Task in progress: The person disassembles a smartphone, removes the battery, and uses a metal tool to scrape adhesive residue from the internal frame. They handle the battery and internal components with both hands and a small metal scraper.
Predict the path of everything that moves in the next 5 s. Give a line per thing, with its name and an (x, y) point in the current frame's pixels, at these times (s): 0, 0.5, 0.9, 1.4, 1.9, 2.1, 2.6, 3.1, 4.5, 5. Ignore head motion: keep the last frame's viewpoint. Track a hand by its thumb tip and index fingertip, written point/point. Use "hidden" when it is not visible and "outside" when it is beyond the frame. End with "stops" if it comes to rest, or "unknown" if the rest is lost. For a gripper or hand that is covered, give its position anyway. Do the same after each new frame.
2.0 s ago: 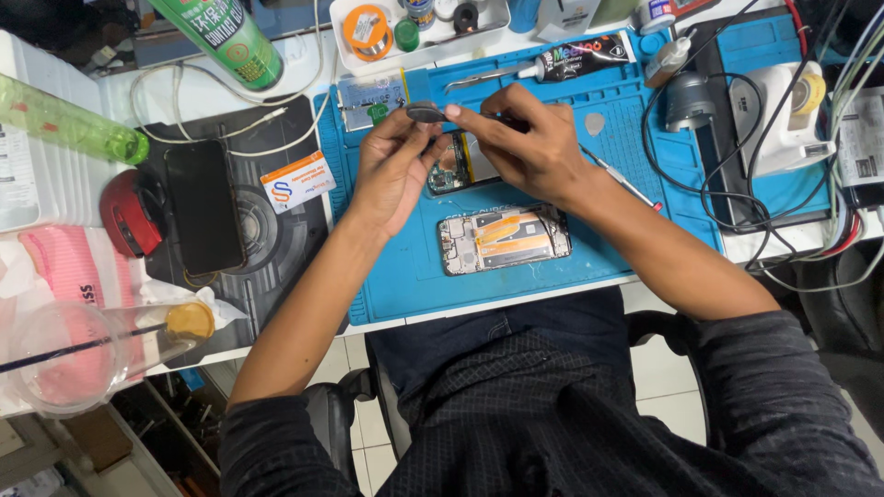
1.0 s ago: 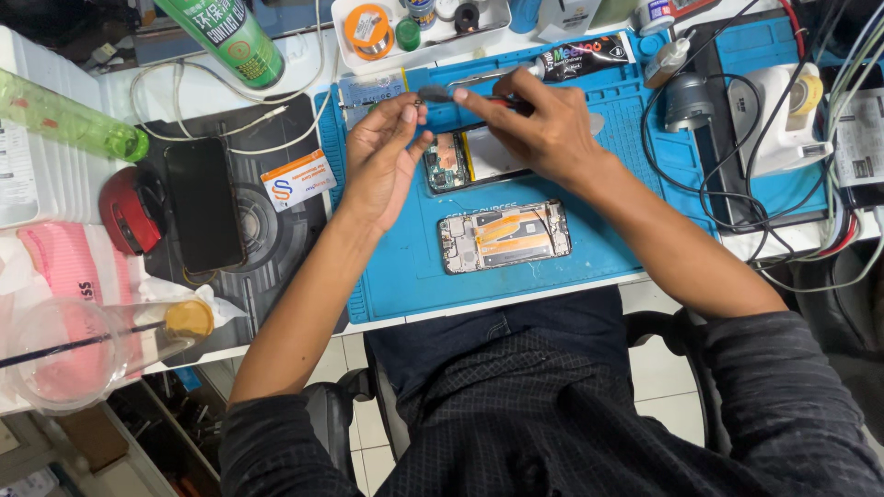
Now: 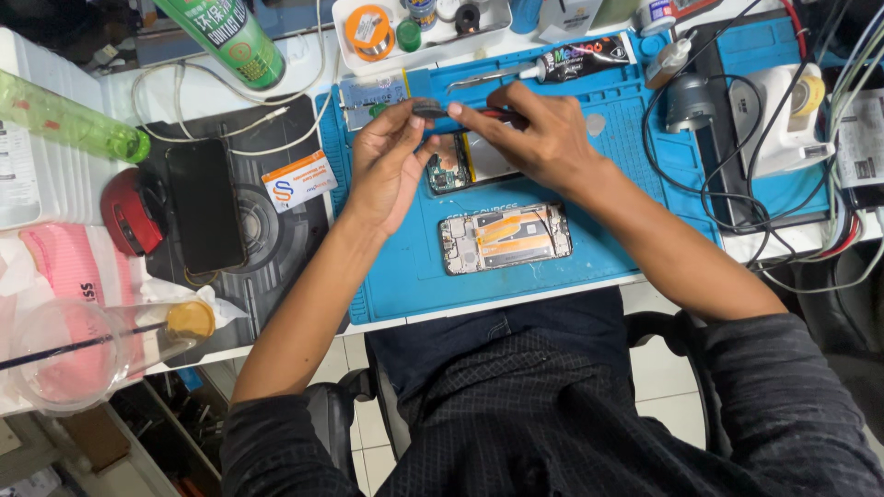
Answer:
right hand: (492, 115)/(452, 104) (491, 117)/(449, 109) (492, 109)/(459, 99) (478, 121)/(451, 108) (486, 120)/(451, 106) stops

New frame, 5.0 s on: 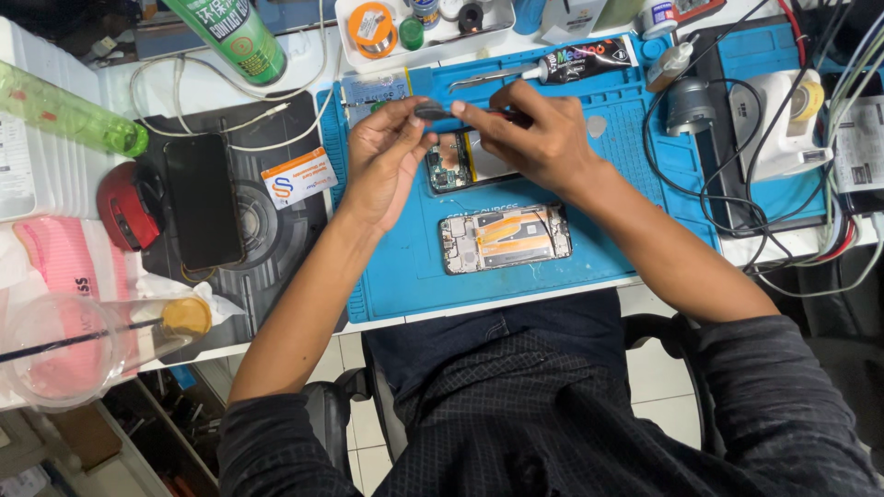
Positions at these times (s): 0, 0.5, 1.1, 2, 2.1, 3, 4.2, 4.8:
black and red toothbrush: (496, 115) (509, 110) (502, 117) (506, 110) (501, 110) (506, 103) (520, 72) (499, 89)
tiny black camera module: (418, 116) (425, 109) (419, 114) (423, 110) (417, 106) (424, 105) (386, 175) hidden
left hand: (419, 123)/(423, 107) (419, 120)/(423, 106) (419, 121)/(423, 106) (418, 123)/(424, 107) (416, 116)/(422, 100) (414, 119)/(421, 105) (383, 186)/(382, 168) (442, 202)/(437, 117)
right hand: (490, 126)/(459, 105) (497, 115)/(467, 94) (488, 130)/(461, 104) (494, 123)/(466, 99) (491, 123)/(463, 102) (492, 121)/(465, 90) (519, 80)/(506, 50) (489, 115)/(489, 79)

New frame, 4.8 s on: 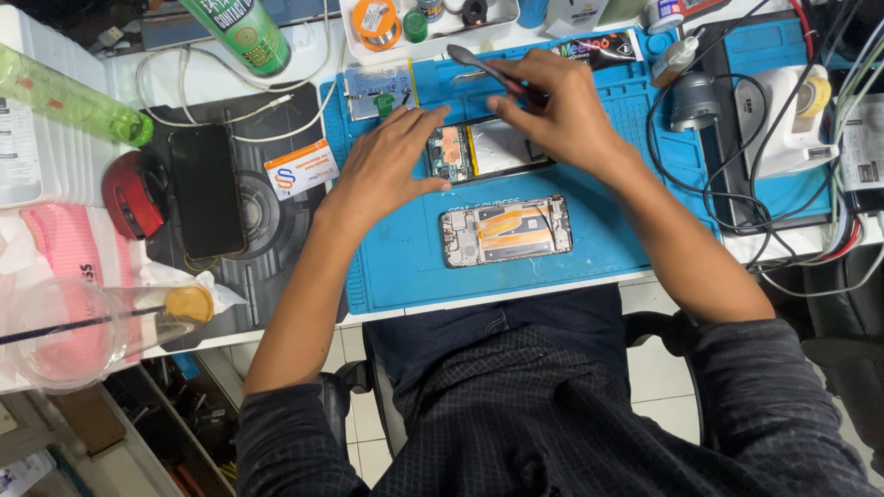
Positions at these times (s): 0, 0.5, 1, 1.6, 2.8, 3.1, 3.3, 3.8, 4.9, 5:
black and red toothbrush: (506, 79) (467, 130) (465, 129) (461, 125) (468, 130) (467, 131) (462, 134) (469, 131) stops
left hand: (446, 193)/(442, 107) (450, 192)/(434, 99) (452, 191)/(435, 97) (458, 165)/(444, 110) (462, 148)/(453, 112) (461, 149)/(452, 109) (463, 150)/(452, 108) (462, 152)/(456, 113) (456, 137)/(453, 124) (458, 136)/(453, 122)
right hand: (495, 105)/(495, 68) (468, 143)/(455, 118) (462, 156)/(451, 124) (459, 151)/(465, 123) (467, 141)/(459, 123) (466, 142)/(459, 124) (467, 143)/(462, 126) (477, 145)/(469, 123) (470, 140)/(478, 124) (469, 140)/(481, 119)

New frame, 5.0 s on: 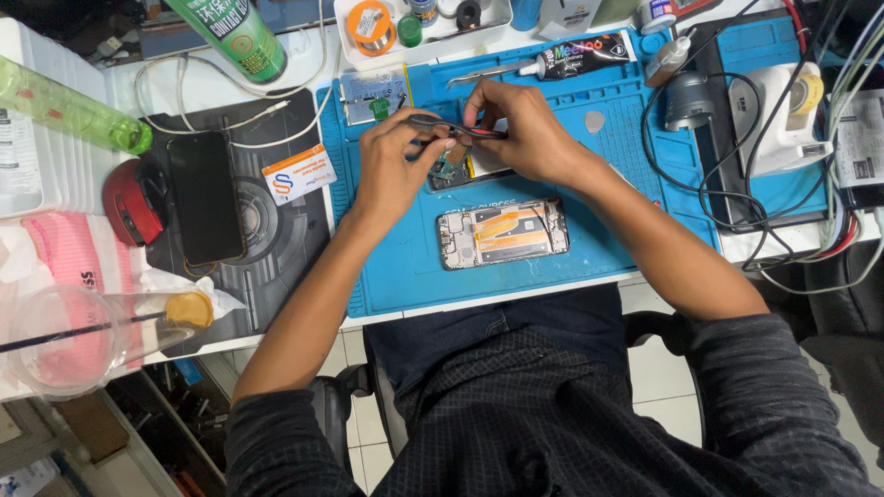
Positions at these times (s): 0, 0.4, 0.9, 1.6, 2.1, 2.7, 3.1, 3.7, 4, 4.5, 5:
black and red toothbrush: (466, 130) (471, 104) (486, 82) (481, 138) (636, 18) (639, 49) (459, 117) (453, 133) stops
tiny square camera module with silver rim: hidden (447, 131) (444, 129) (446, 119) (431, 109) (434, 118) (420, 108) (406, 106) stops
left hand: (451, 140)/(445, 126) (393, 147)/(381, 133) (435, 128)/(435, 123) (445, 132)/(447, 114) (428, 117)/(431, 105) (434, 126)/(434, 113) (420, 120)/(416, 102) (408, 115)/(398, 98) (419, 120)/(410, 103) (407, 112)/(398, 96) (413, 116)/(405, 102)
right hand: (462, 144)/(473, 123) (469, 134)/(481, 109) (461, 121)/(461, 108) (458, 132)/(457, 115) outside/(624, 2) (621, 8)/(623, 33) (465, 131)/(447, 95) (454, 152)/(444, 112) stops

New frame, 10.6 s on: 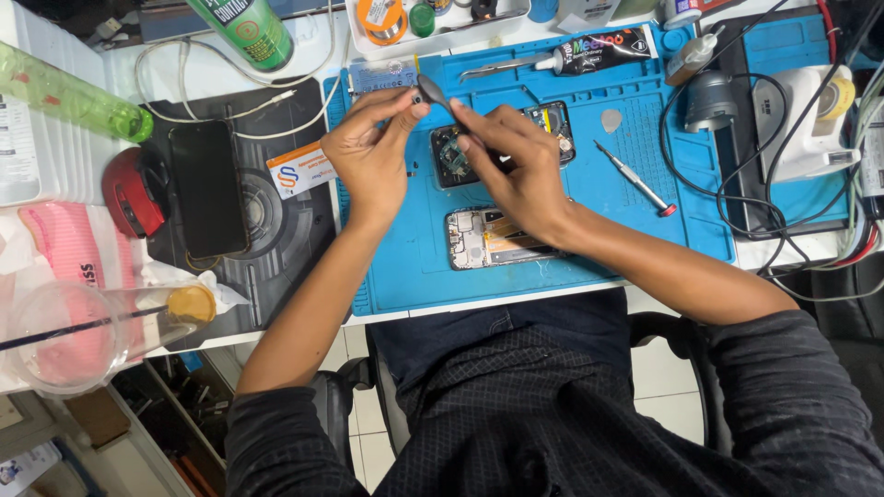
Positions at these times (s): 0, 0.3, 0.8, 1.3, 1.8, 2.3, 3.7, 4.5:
black and red toothbrush: (466, 126) (464, 128) (463, 130) (464, 126) (463, 127) (461, 129) (465, 130) (526, 51)
tiny square camera module with silver rim: (417, 98) (414, 99) (413, 98) (414, 98) (413, 98) (409, 95) (406, 93) (408, 147)
left hand: (420, 107)/(412, 93) (418, 107)/(409, 90) (418, 107)/(409, 92) (419, 108)/(411, 93) (417, 106)/(409, 93) (413, 105)/(404, 91) (410, 104)/(404, 92) (410, 153)/(407, 140)
right hand: (463, 143)/(456, 99) (462, 142)/(454, 98) (461, 146)/(454, 104) (463, 144)/(456, 101) (461, 146)/(454, 104) (459, 148)/(452, 106) (460, 148)/(455, 105) (525, 74)/(528, 28)

